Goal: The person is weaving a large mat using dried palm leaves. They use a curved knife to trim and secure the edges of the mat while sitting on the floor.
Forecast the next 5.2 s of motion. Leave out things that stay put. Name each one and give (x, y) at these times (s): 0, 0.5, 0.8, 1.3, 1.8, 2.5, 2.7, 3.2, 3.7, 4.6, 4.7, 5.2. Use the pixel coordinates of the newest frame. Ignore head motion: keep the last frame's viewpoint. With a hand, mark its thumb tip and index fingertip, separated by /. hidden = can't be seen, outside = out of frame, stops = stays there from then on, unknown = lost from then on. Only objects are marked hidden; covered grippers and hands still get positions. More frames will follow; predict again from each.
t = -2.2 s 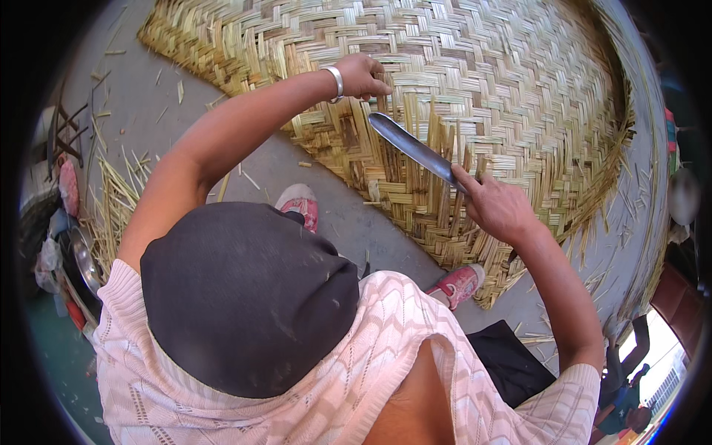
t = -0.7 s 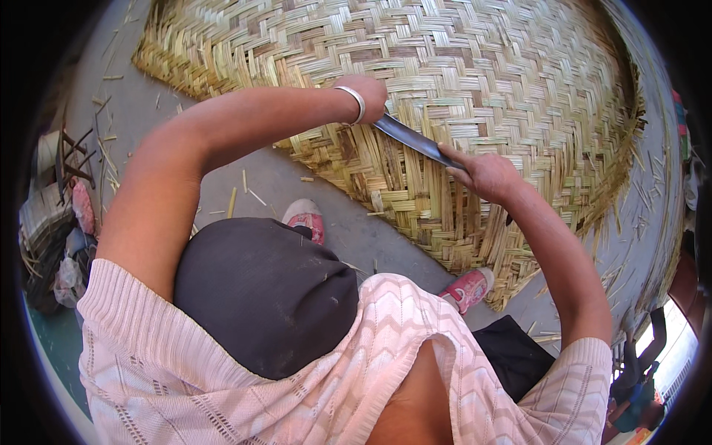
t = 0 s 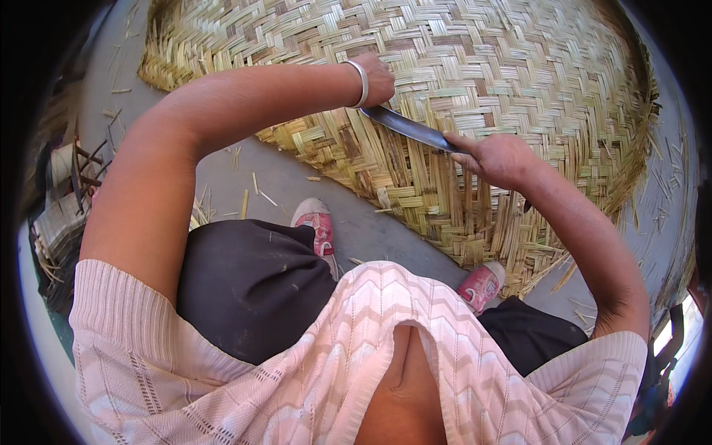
curved metal knife: (426, 136) (428, 135) (423, 137) (435, 148) (428, 151) (430, 139) (427, 136) (424, 124) (468, 166) (421, 164) (420, 164) (414, 159)
left hand: (368, 95)/(367, 93) (386, 143)/(375, 143) (384, 253)/(355, 243) (361, 93)/(345, 89) (368, 96)/(364, 93) (372, 93)/(366, 89) (371, 97)/(359, 92) (415, 212)/(409, 210) (383, 121)/(374, 114) (378, 128)/(376, 134) (378, 127)/(377, 133) (381, 119)/(378, 130)
right hand: (459, 160)/(451, 137) (451, 152)/(441, 132) (453, 158)/(439, 131) (475, 174)/(470, 146) (473, 175)/(457, 151) (464, 165)/(455, 142) (457, 161)/(450, 139) (449, 149)/(443, 128) (488, 204)/(469, 166) (440, 192)/(435, 172) (440, 190)/(435, 171) (418, 186)/(419, 160)

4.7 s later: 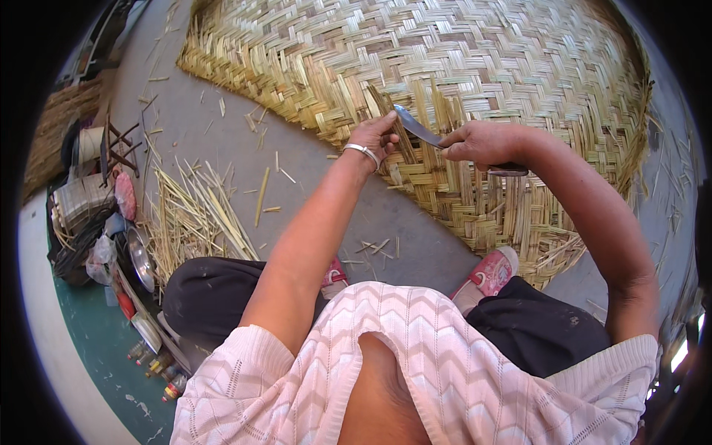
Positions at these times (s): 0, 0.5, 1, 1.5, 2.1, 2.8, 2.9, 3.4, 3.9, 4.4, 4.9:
curved metal knife: (428, 137) (425, 139) (422, 135) (427, 139) (479, 159) (437, 183) (433, 194) (434, 200) (443, 161) (445, 154) (436, 149)
left hand: (392, 113)/(392, 119) (395, 106)/(393, 118) (401, 112)/(394, 121) (406, 111)/(376, 123) (412, 107)/(405, 104) (418, 133)/(413, 133) (419, 132)/(413, 130) (422, 133)/(424, 133) (411, 127)/(411, 132) (409, 116)/(410, 127) (415, 119)/(409, 129)
right hand: (446, 157)/(443, 147) (429, 163)/(430, 142) (430, 159)/(428, 143) (437, 164)/(439, 156) (503, 193)/(488, 169) (462, 206)/(442, 189) (457, 217)/(438, 196) (460, 224)/(441, 204) (456, 181)/(450, 170) (452, 182)/(452, 163) (445, 178)/(447, 163)

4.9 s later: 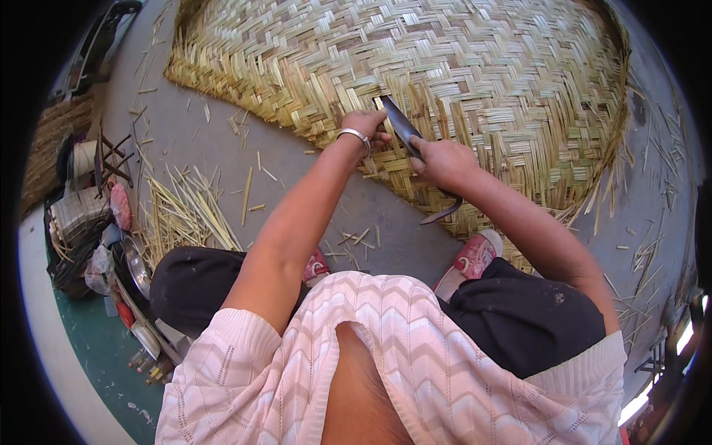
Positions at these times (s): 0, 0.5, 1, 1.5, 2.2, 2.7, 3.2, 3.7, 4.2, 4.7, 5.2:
curved metal knife: (408, 136) (446, 172) (453, 148) (441, 159) (427, 152) (419, 152) (418, 144) (421, 146) (473, 161) (453, 183) (446, 160)
left hand: (388, 110)/(384, 120) (393, 124)/(372, 129) (413, 122)/(409, 120) (403, 123)/(400, 127) (399, 117)/(394, 121) (398, 113)/(395, 122) (401, 132)/(395, 137) (407, 131)/(387, 139) (404, 119)/(380, 129) (420, 131)/(419, 138) (418, 135)/(407, 144)
right hand: (419, 163)/(422, 149) (465, 209)/(463, 182) (473, 180)/(461, 155) (460, 187)/(448, 166) (441, 177)/(438, 162) (425, 180)/(427, 158) (421, 174)/(420, 148) (424, 175)/(423, 149) (492, 206)/(485, 176) (479, 211)/(460, 185) (462, 188)/(455, 168)

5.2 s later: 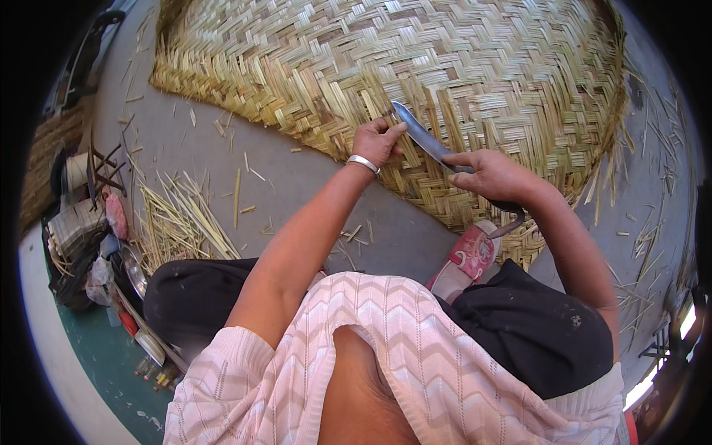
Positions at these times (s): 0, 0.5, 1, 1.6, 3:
curved metal knife: (436, 150) (429, 152) (425, 149) (426, 147) (492, 142)
left hand: (406, 125)/(395, 135) (394, 114)/(395, 122) (398, 112)/(395, 126) (403, 113)/(397, 123) (421, 135)/(416, 140)
right hand: (454, 180)/(447, 158) (444, 185)/(443, 162) (429, 175)/(431, 150) (429, 169)/(429, 140) (512, 178)/(502, 139)

